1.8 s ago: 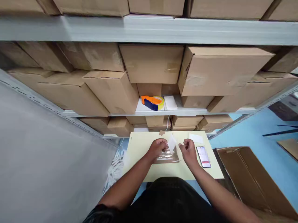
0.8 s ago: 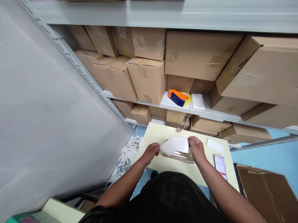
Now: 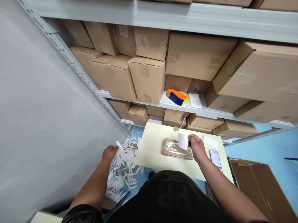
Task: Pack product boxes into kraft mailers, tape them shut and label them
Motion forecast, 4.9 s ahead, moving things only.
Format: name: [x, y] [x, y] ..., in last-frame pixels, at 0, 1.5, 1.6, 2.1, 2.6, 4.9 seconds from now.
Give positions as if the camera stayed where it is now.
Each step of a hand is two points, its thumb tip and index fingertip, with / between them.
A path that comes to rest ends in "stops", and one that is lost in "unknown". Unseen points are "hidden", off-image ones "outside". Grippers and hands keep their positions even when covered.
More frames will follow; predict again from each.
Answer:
taped kraft mailer box: [177, 149] [177, 149] [177, 149] [177, 149] [177, 148] [295, 206]
white adhesive label: [183, 141] [177, 146] [176, 148] [175, 148] [173, 147] [282, 198]
left hand: [118, 147]/[116, 150] [178, 148]/[175, 151] [179, 149]/[176, 152] [174, 147]/[172, 152] [172, 146]/[169, 146] outside
right hand: [188, 136]/[188, 140] [195, 151]/[195, 156] [193, 151]/[192, 154] [190, 150]/[192, 155] [186, 149]/[187, 148] outside

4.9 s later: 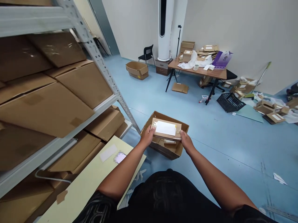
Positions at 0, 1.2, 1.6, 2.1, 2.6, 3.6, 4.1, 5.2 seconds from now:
taped kraft mailer box: [166, 129] [170, 139] [170, 139] hidden hidden hidden hidden hidden
white adhesive label: [165, 128] [170, 139] [170, 139] hidden hidden hidden hidden hidden
left hand: [154, 126]/[153, 124] [136, 132]/[139, 135] [133, 162]/[138, 162] outside unknown
right hand: [181, 130]/[177, 131] [171, 126]/[170, 131] [159, 134]/[161, 138] [126, 201]/[131, 195] outside unknown

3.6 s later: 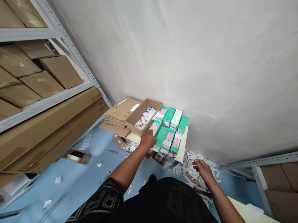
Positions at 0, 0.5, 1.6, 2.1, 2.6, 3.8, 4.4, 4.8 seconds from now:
green product box: [155, 128] [154, 127] [234, 191] outside outside outside outside outside
left hand: [155, 138]/[152, 132] [154, 138]/[151, 128] [224, 176]/[219, 185] outside outside outside outside outside
right hand: [194, 160]/[192, 162] [185, 155]/[184, 158] [253, 194]/[240, 183] outside outside outside outside outside

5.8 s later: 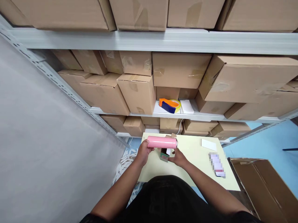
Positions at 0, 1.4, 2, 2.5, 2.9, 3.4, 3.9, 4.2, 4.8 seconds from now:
green product box: [165, 154] [170, 141] [170, 141] [170, 141] [170, 141] [170, 141] [170, 141] [170, 141] [169, 144]
pink tumbler: [162, 142] [178, 145] [177, 148] [180, 146] [179, 146] [180, 152] [182, 151] [184, 149] [202, 150]
left hand: [149, 140]/[151, 140] [174, 156]/[176, 146] [171, 155]/[175, 148] [172, 150]/[180, 151] [175, 152]/[181, 149] [176, 160]/[181, 153] [178, 160]/[183, 152] [181, 160]/[184, 150] [176, 139]/[169, 132]
right hand: [167, 159]/[171, 148] [180, 139]/[181, 131] [181, 140]/[180, 131] [183, 137]/[180, 133] [183, 139]/[182, 133] [193, 136]/[184, 129] [182, 152]/[181, 142] [184, 150]/[186, 143] [201, 151]/[203, 144]

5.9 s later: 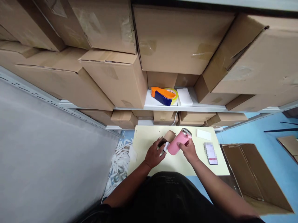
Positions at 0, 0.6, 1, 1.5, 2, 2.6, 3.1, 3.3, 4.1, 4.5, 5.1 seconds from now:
green product box: [163, 144] [165, 143] [167, 142] [169, 145] [170, 145] [171, 150] [172, 152] [173, 152] [173, 153] stops
pink tumbler: [179, 142] [174, 149] [179, 149] [178, 150] [179, 152] [177, 145] [177, 148] [175, 149] [173, 151] hidden hidden
left hand: [165, 153]/[165, 144] [164, 146]/[163, 143] [164, 145]/[165, 142] [163, 145]/[167, 142] [171, 151]/[167, 147] [174, 154]/[169, 142] [173, 154]/[169, 142] [173, 155]/[169, 143] [169, 160]/[170, 149] [170, 162]/[174, 157] [171, 158]/[174, 154]
right hand: [178, 142]/[182, 136] [173, 151]/[175, 143] [178, 151]/[180, 143] [176, 152]/[178, 144] [179, 154]/[180, 146] [176, 149]/[179, 139] [177, 151]/[179, 139] [174, 152]/[178, 143] [172, 154]/[174, 144] [177, 160]/[176, 151] [177, 157]/[178, 152]

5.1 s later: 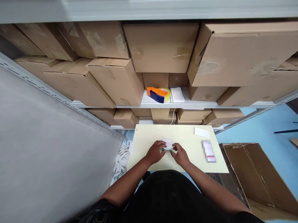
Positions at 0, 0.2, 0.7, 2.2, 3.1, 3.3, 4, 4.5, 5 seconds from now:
green product box: [168, 146] [168, 145] [168, 145] [139, 129] [143, 129] stops
orange and blue tape dispenser: [158, 95] [158, 95] [158, 95] [158, 95] [158, 95] [158, 95] [174, 127] [190, 151] [194, 153]
left hand: [165, 151]/[168, 147] [164, 149]/[168, 147] [165, 153]/[169, 149] [140, 136]/[139, 128] [158, 163]/[158, 160] [158, 168]/[159, 166] [147, 184]/[148, 183] [155, 178]/[156, 176] [157, 183]/[158, 181]
right hand: [172, 151]/[172, 147] [172, 151]/[172, 147] [171, 148]/[174, 149] [145, 137]/[147, 131] [179, 131]/[176, 128] [171, 111]/[169, 106] [175, 137]/[176, 132] [190, 159]/[188, 154] [192, 160]/[190, 157]

